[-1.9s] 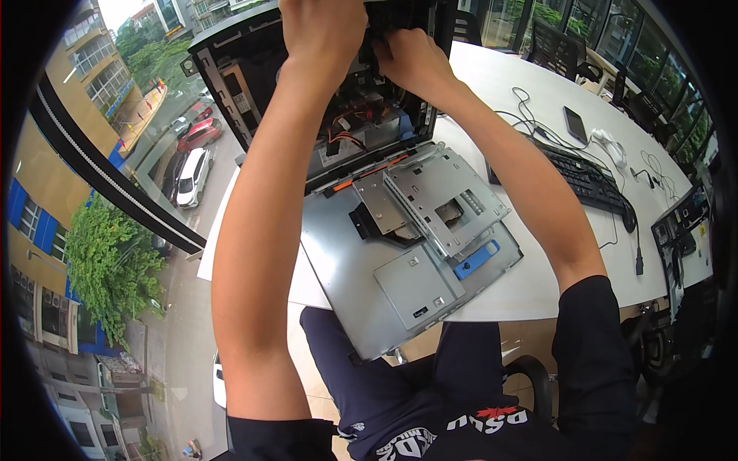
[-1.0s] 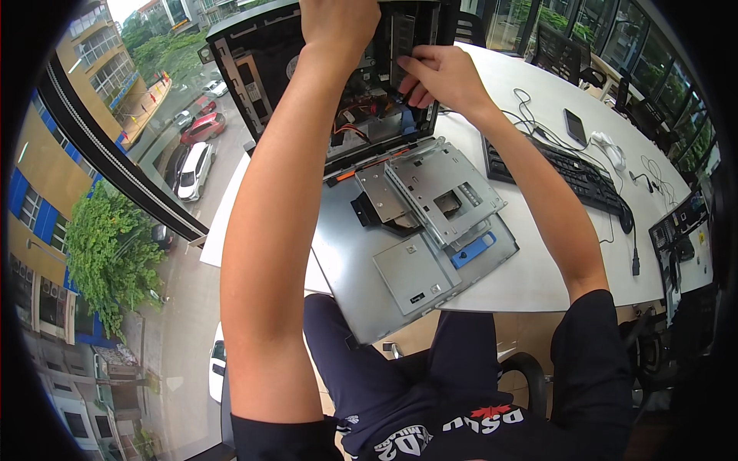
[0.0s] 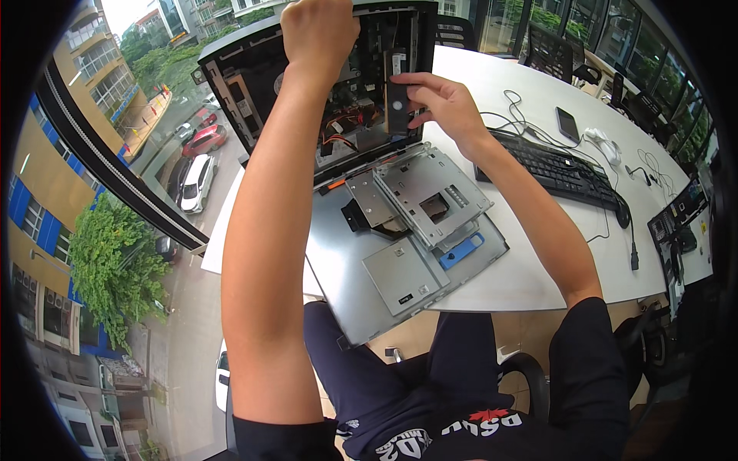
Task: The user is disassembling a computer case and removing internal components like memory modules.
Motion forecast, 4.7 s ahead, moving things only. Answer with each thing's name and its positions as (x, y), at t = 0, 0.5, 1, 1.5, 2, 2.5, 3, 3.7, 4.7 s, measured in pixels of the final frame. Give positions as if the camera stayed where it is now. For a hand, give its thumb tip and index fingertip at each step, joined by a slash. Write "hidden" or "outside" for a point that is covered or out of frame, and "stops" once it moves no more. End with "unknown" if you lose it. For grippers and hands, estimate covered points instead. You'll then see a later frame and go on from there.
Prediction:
RAM memory module: (397, 93) (388, 100) (392, 100) (392, 91) (364, 55) (364, 56) (362, 54) hidden hidden
right hand: (400, 95)/(395, 78) (391, 97)/(394, 107) (391, 99)/(393, 104) (392, 94)/(393, 96) (371, 65)/(374, 60) (370, 60)/(376, 54) (368, 64)/(373, 57) (368, 62)/(371, 54) (361, 62)/(370, 61)

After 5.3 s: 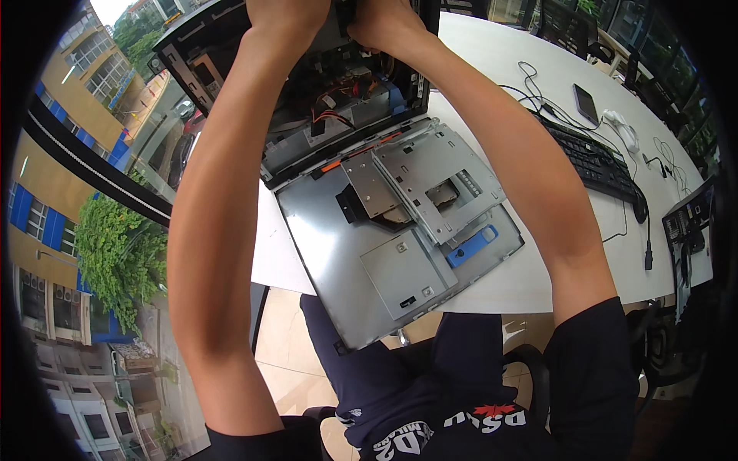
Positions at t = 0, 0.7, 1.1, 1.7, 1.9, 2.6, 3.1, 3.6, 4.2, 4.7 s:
left hand: outside outside outside outside outside outside outside (437, 177)/(393, 108) (417, 185)/(386, 118) (416, 182)/(385, 124)
right hand: (352, 22)/(361, 18) (364, 9)/(366, 3) (364, 4)/outside (376, 36)/(382, 45) (374, 38)/(378, 45) (433, 86)/(433, 81) (531, 164)/(531, 187) (515, 183)/(519, 199) (512, 179)/(517, 196) (511, 176)/(516, 194)

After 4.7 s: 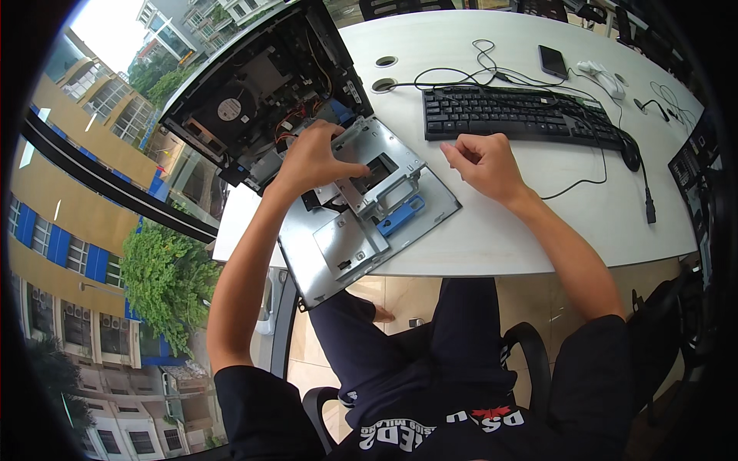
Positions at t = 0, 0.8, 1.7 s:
silver metal drive bracket: (370, 161) (312, 104) (288, 82)
left hand: (362, 173)/(337, 132) (307, 115)/(286, 66) (288, 94)/(269, 46)
right hand: (444, 148)/(459, 165) (448, 140)/(457, 160) (308, 70)/(307, 81)

